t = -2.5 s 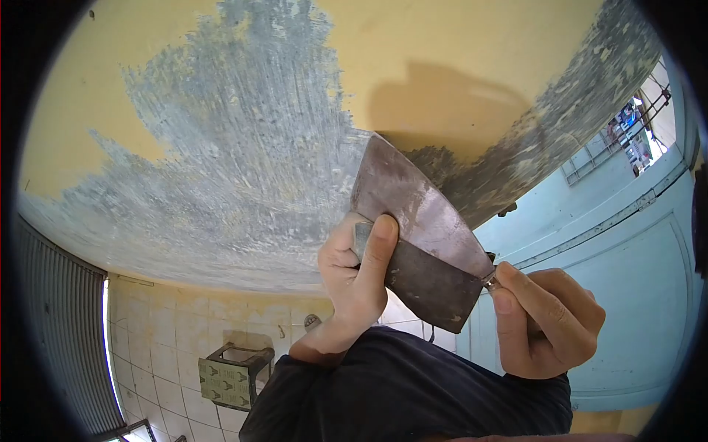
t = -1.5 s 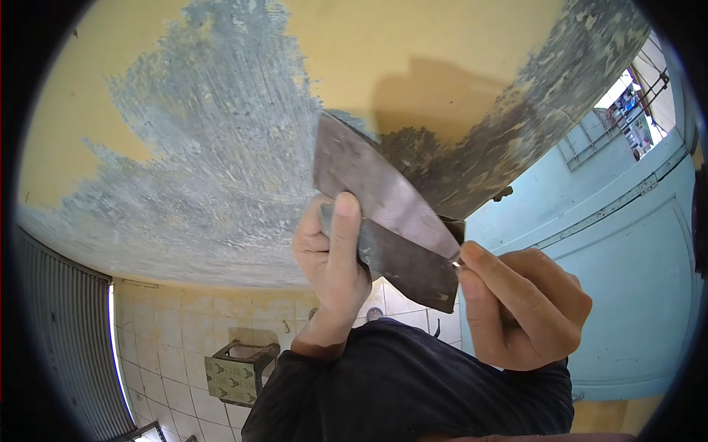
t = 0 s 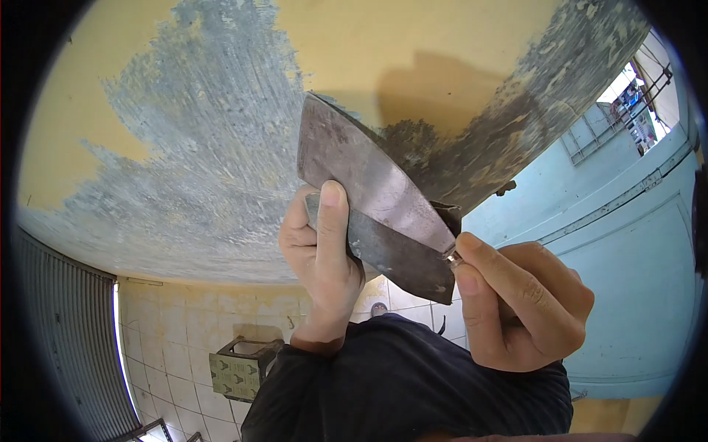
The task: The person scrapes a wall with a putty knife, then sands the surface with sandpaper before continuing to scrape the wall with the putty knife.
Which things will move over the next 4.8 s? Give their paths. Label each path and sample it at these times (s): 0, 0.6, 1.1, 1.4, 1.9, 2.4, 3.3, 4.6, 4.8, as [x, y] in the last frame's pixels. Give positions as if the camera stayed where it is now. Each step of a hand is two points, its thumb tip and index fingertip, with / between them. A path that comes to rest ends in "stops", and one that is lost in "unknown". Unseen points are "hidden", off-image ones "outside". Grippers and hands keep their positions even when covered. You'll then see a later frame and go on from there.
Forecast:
metal putty knife with wooden handle: [378, 188] [390, 190] [378, 185] [375, 185] [368, 179] [380, 180] [369, 176] [384, 201] [390, 201]
left hand: [321, 199]/[344, 202] [328, 201]/[354, 206] [315, 194]/[339, 198] [313, 192]/[338, 196] [304, 192]/[332, 198] [314, 191]/[340, 201] [300, 189]/[329, 186] [342, 202]/[348, 216] [344, 203]/[351, 219]
right hand: [464, 264]/[472, 230] [474, 265]/[484, 232] [467, 263]/[474, 229] [464, 261]/[474, 224] [459, 258]/[468, 220] [467, 263]/[477, 227] [471, 255]/[475, 221] [440, 284]/[452, 249] [446, 285]/[458, 252]

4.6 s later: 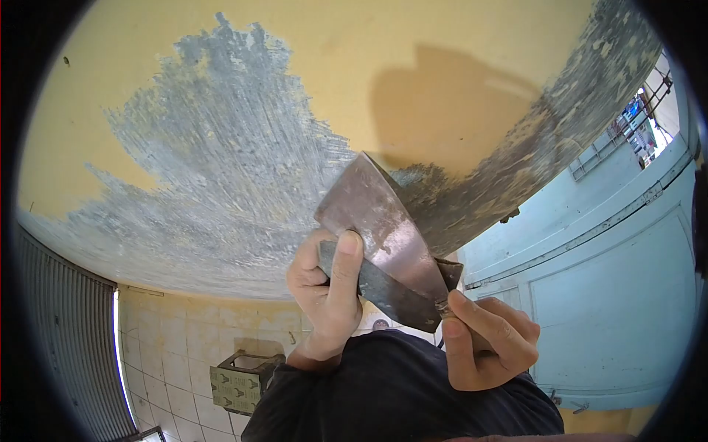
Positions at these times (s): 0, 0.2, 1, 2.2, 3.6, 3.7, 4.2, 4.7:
dark sandpaper sheet: [392, 295] [397, 294] [395, 295] [403, 295] [396, 287] [400, 293] [400, 290] [406, 295]
right hand: [445, 317]/[457, 287] [450, 317]/[463, 288] [449, 315]/[462, 282] [460, 316]/[473, 285] [454, 303]/[462, 272] [456, 312]/[466, 281] [454, 306]/[463, 276] [460, 313]/[469, 283]

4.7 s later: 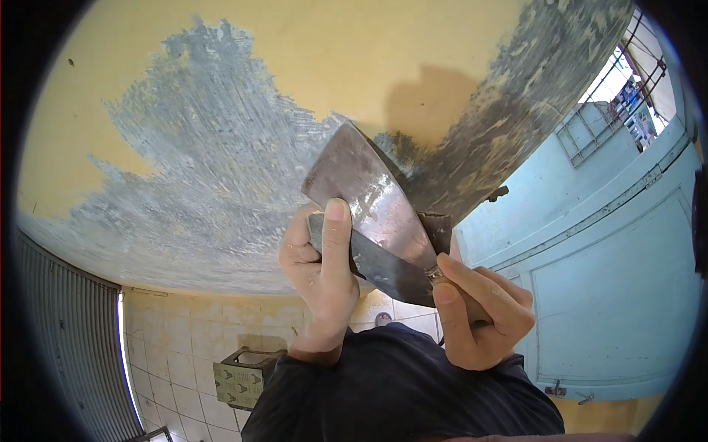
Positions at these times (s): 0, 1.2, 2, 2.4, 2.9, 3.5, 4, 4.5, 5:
metal putty knife with wooden handle: [379, 208] [365, 209] [359, 206] [371, 210] [364, 194] [376, 203] [358, 193] [367, 200] [360, 203]
dark sandpaper sheet: [385, 269] [374, 269] [367, 263] [378, 268] [374, 255] [383, 265] [370, 258] [377, 268] [372, 273]
left hand: [322, 205]/[340, 218] [306, 210]/[328, 220] [304, 206]/[328, 225] [322, 213]/[335, 223] [314, 195]/[333, 213] [325, 207]/[343, 215] [308, 197]/[332, 206] [311, 198]/[337, 198] [299, 202]/[321, 199]
right hand: [440, 285]/[446, 252] [428, 285]/[433, 249] [428, 284]/[433, 247] [432, 282]/[437, 247] [435, 274]/[440, 236] [439, 279]/[447, 243] [429, 285]/[433, 244] [431, 294]/[439, 252] [432, 293]/[431, 252]

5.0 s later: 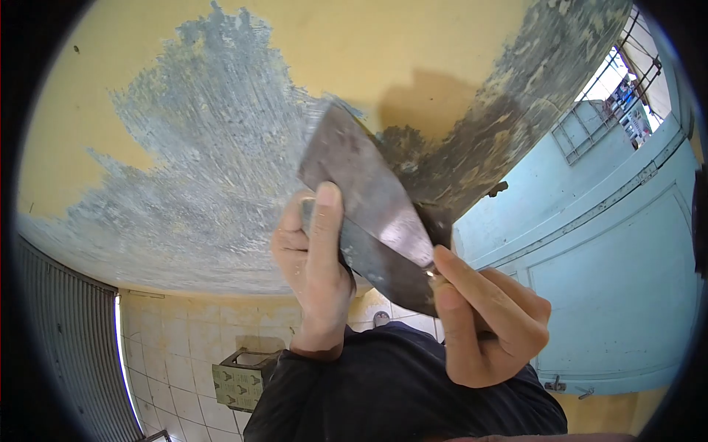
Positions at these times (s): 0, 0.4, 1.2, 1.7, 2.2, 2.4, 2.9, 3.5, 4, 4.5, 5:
metal putty knife with wooden handle: [372, 194] [369, 190] [371, 189] [341, 173] [360, 183] [353, 179] [338, 166] [336, 163] [376, 189] [382, 188] [380, 196]
dark sandpaper sheet: [382, 265] [380, 263] [380, 259] [358, 243] [372, 259] [364, 254] [356, 243] [354, 238] [384, 264] stops
left hand: [309, 195]/[331, 192] [314, 197]/[335, 195] [307, 189]/[332, 193] [294, 173]/[316, 174] [302, 185]/[327, 189] [289, 180]/[318, 184] [285, 179]/[310, 179] [289, 156]/[311, 174] [326, 189]/[344, 197] [328, 183]/[348, 191] [323, 195]/[344, 195]
right hand: [443, 282]/[444, 241] [442, 278]/[449, 239] [452, 279]/[457, 234] [435, 266]/[431, 223] [448, 274]/[446, 234] [434, 278]/[443, 239] [443, 264]/[437, 219] [442, 253]/[437, 205] [445, 276]/[452, 241] [447, 277]/[456, 237] [447, 284]/[453, 246]

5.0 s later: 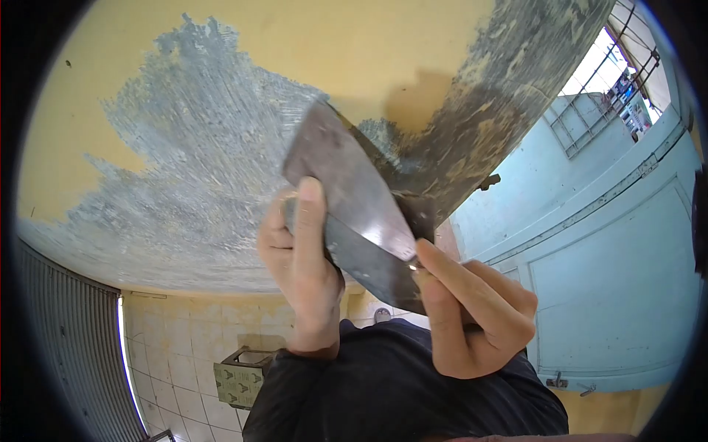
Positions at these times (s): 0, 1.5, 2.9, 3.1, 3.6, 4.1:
metal putty knife with wooden handle: [355, 190] [370, 189] [392, 286] [393, 298] [386, 304] [315, 325]
dark sandpaper sheet: [366, 259] [381, 258] [397, 321] [401, 331] [384, 318] [317, 346]
left hand: [300, 191]/[323, 191] [314, 189]/[337, 199] [352, 303]/[361, 301] [350, 317]/[358, 315] [350, 300]/[348, 293] [278, 331]/[276, 316]
right hand: [426, 280]/[428, 240] [435, 266]/[442, 229] [435, 283]/[433, 262] [432, 302]/[434, 281] [420, 315]/[423, 297] [356, 315]/[363, 303]

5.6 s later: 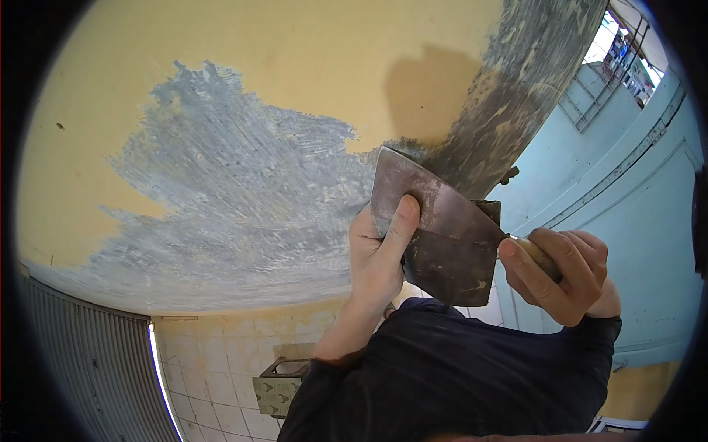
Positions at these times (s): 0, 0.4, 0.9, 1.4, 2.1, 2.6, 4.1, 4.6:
metal putty knife with wooden handle: [448, 212] [446, 211] [444, 217] [439, 217] [439, 211] [440, 214] [428, 217] [423, 215]
left hand: [404, 201]/[426, 194] [401, 199]/[425, 194] [387, 198]/[413, 191] [399, 209]/[412, 192] [378, 201]/[401, 183] [409, 215]/[409, 186] [373, 209]/[398, 191] [387, 215]/[396, 202]
right hand: [508, 254]/[507, 240] [508, 259]/[504, 246] [512, 263]/[501, 257] [509, 266]/[502, 262] [504, 258]/[502, 248] [505, 257]/[497, 252] [496, 265]/[491, 255] [494, 260]/[486, 252]

